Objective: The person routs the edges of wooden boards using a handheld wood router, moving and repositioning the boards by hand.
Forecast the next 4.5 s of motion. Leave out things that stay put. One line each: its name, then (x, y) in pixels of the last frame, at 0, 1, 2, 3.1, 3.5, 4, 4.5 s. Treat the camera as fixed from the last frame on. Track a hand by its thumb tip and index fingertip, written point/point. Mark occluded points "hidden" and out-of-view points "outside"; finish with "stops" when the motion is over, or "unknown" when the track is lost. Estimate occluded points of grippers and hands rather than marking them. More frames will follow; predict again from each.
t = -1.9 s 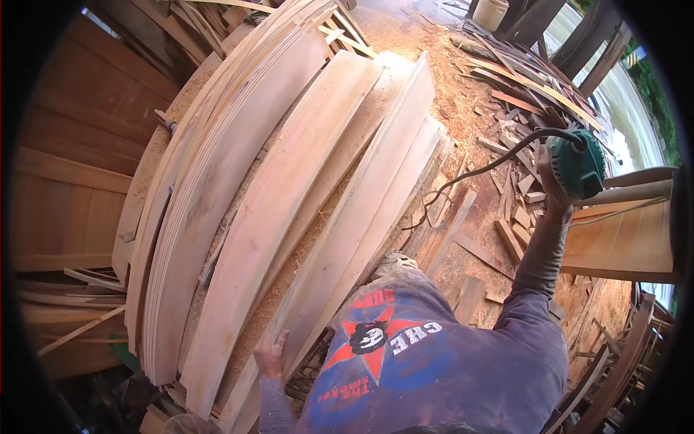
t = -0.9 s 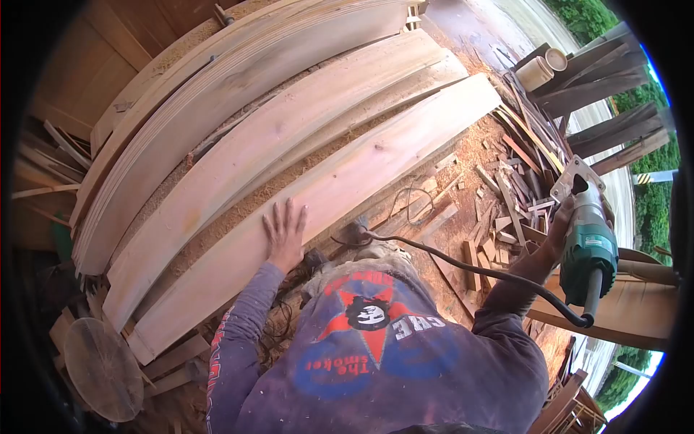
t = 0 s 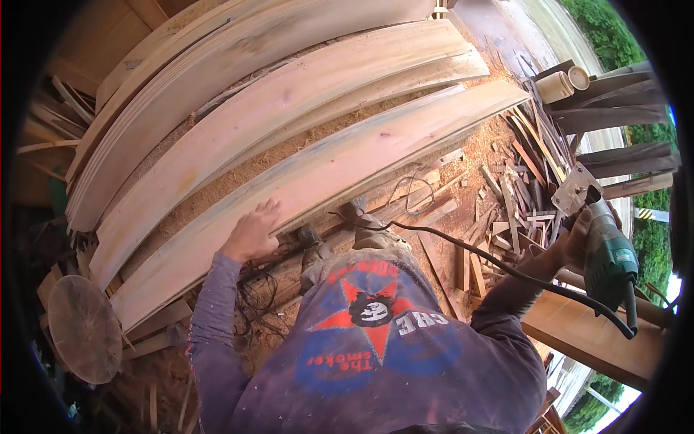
teal corded wood router: (602, 241) (555, 52) (545, 52) (540, 51) (525, 55) (496, 59) (450, 68)
long wooden board with grooved edge: (309, 184) (376, 135) (384, 136) (371, 140) (348, 145) (316, 152) (293, 163)
left hand: (270, 238)/(279, 203) (258, 197)/(254, 185) (256, 203)/(250, 189) (253, 204)/(249, 188) (255, 203)/(250, 187) (262, 193)/(252, 184) (267, 190)/(255, 184)
right hand: (588, 204)/(604, 207) (541, 44)/(546, 45) (532, 46)/(538, 47) (524, 46)/(528, 47) (505, 54)/(510, 49) (470, 61)/(481, 54) (420, 76)/(424, 68)

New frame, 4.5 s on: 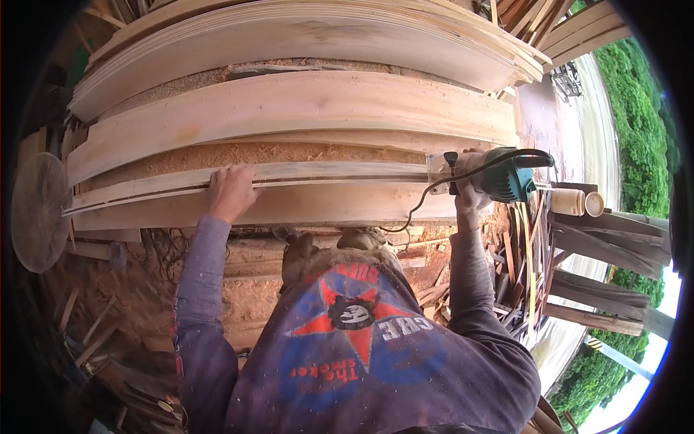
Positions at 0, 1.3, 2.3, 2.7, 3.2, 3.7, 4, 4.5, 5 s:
teal corded wood router: (493, 175) (374, 149) (293, 149) (436, 158) (375, 166) (284, 186) (268, 152) (190, 150) (166, 165)
long wooden board with grooved edge: (298, 176) (257, 172) (261, 170) (292, 176) (263, 177) (252, 175) (249, 167) (258, 161) (239, 165)
left hand: (261, 189)/(252, 177) (220, 192)/(206, 183) (210, 183)/(202, 185) (217, 192)/(197, 180) (166, 190)/(139, 181) (136, 190)/(105, 203) (137, 182)/(106, 191) (138, 174)/(110, 184) (119, 186)/(94, 207)
right hand: (462, 166)/(470, 161) (329, 177)/(333, 144) (280, 190)/(267, 182) (399, 184)/(399, 144) (349, 202)/(334, 155) (276, 222)/(248, 176) (255, 194)/(229, 167) (198, 190)/(184, 195) (174, 201)/(168, 203)

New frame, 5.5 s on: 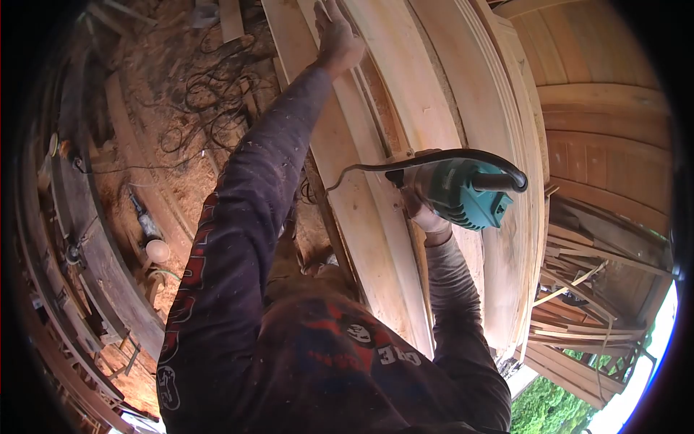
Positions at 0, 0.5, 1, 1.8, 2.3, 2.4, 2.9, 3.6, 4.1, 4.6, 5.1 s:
teal corded wood router: (457, 188) (426, 116) (463, 252) (460, 258) (467, 231) (467, 220) (433, 107) (396, 8) outside (434, 78) outside
long wooden board with grooved edge: (382, 179) (376, 161) (378, 186) (402, 231) (396, 216) (392, 202) (373, 154) (365, 112) (359, 96) (371, 133) (360, 105)
left hand: (353, 36)/outside (349, 33)/outside (350, 32)/outside (402, 346)/(420, 339) (427, 316)/(432, 312) (424, 311)/(431, 307) (404, 253)/(415, 246) (392, 190)/(398, 180) (392, 187)/(400, 176) (392, 189)/(403, 178) (376, 163)/(392, 157)
right hand: (405, 182)/(412, 170) (370, 132)/(369, 112) (412, 240)/(442, 208) (417, 259)/(422, 240) (422, 237)/(430, 223) (423, 224)/(433, 220) (384, 117)/(389, 112) (349, 26)/(352, 15) outside (384, 90)/(395, 77) (343, 4)/outside

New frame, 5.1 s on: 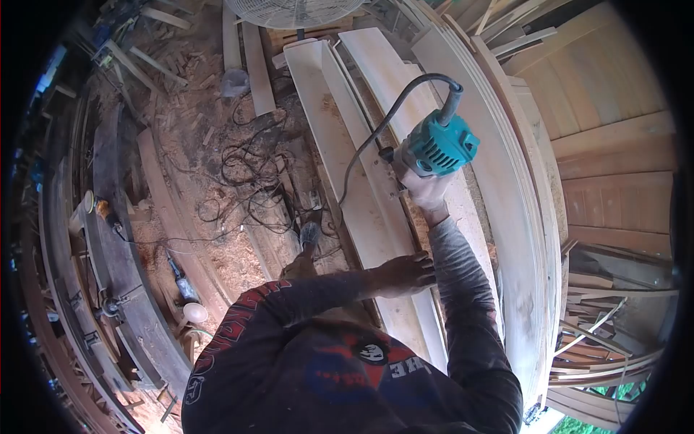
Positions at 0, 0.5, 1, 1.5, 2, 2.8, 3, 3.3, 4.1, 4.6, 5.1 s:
teal corded wood router: (435, 148) (388, 62) (343, 16) (340, 11) (425, 141) (445, 179) (423, 105) (368, 33) (384, 55) (446, 218) (498, 256)
long wooden board with grooved edge: (404, 233) (383, 180) (376, 167) (377, 173) (394, 224) (404, 245) (401, 228) (400, 194) (394, 223) (411, 267) (411, 267)
left hand: (418, 287)/(430, 280) (412, 255)/(422, 244) (409, 260)/(419, 250) (410, 255)/(417, 249) (428, 298)/(444, 289) (434, 333)/(445, 327) (434, 331)/(442, 325) (437, 336)/(451, 329) (433, 338)/(440, 332) (426, 340)/(448, 337) (411, 257)/(409, 244)
right hand: (398, 164)/(413, 144) (355, 80)/(362, 66) (320, 34)/(330, 21) (316, 28)/(326, 17) (389, 156)/(383, 145) (399, 191)/(404, 182) (395, 118)/(387, 114) (341, 50)/(350, 41) (357, 75)/(366, 59) (415, 225)/(412, 206) (469, 264)/(486, 249)

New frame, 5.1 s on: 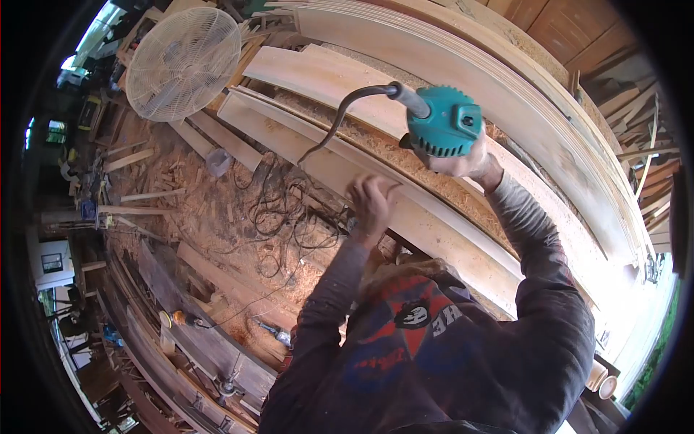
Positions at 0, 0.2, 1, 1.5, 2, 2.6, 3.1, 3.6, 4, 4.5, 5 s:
teal corded wood router: (440, 125) (532, 153) (553, 351) (546, 306) (577, 290) (591, 312) (609, 327) (599, 330) (590, 309) (603, 333) (615, 342)
long wooden board with grooved edge: (418, 195) (423, 196) (493, 246) (474, 228) (473, 219) (501, 242) (516, 254) (529, 272) (526, 271) (536, 274) (559, 295)
left hand: (396, 186)/(380, 177) (384, 167)/(382, 141) (464, 232)/(496, 235) (459, 234)/(467, 226) (462, 228)/(475, 219) (476, 222)/(481, 220) (474, 228)/(477, 220) (510, 263)/(512, 253) (511, 261)/(510, 249) (513, 260)/(514, 254) (542, 283)/(543, 279)
right hand: (423, 153)/(420, 128) (492, 165)/(493, 155) (547, 323)/(553, 328) (542, 274)/(547, 286) (565, 265)/(575, 282) (584, 289)/(589, 304) (604, 310)/(607, 324) (596, 315)/(600, 326) (582, 295)/(591, 308) (598, 315)/(602, 328) (611, 330)/(613, 340)

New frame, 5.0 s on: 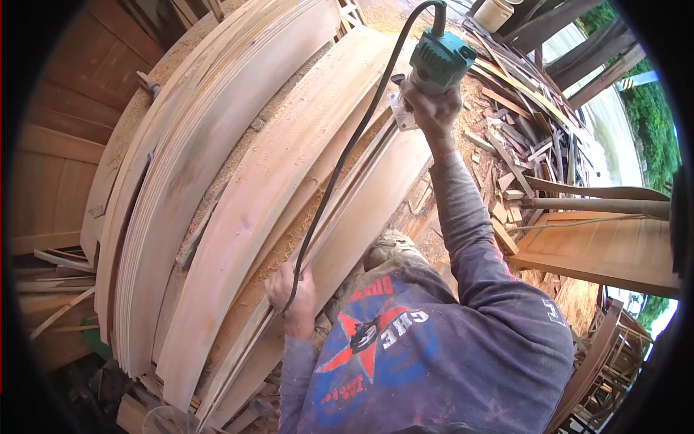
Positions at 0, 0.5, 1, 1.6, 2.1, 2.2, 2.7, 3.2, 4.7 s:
teal corded wood router: (436, 65) (465, 38) (477, 22) (482, 12) (487, 11) (487, 11) (488, 8) (487, 5) (354, 216)
long wooden board with grooved edge: (331, 212) (358, 172) (369, 161) (376, 153) (380, 150) (380, 150) (381, 146) (379, 143) (291, 288)
left hand: (304, 264)/(295, 270) (336, 224)/(326, 229) (356, 202)/(347, 199) (364, 191)/(355, 186) (362, 189)/(356, 183) (361, 190)/(356, 184) (363, 189)/(356, 183) (367, 184)/(358, 183) (275, 335)/(259, 332)
right hand: (408, 83)/(432, 67) (438, 48)/(456, 38) (455, 27)/(468, 21) (463, 14)/(472, 10) (469, 13)/(480, 6) (470, 12)/(481, 6) (473, 9)/(484, 4) (472, 4)/(483, 1) (331, 247)/(336, 248)

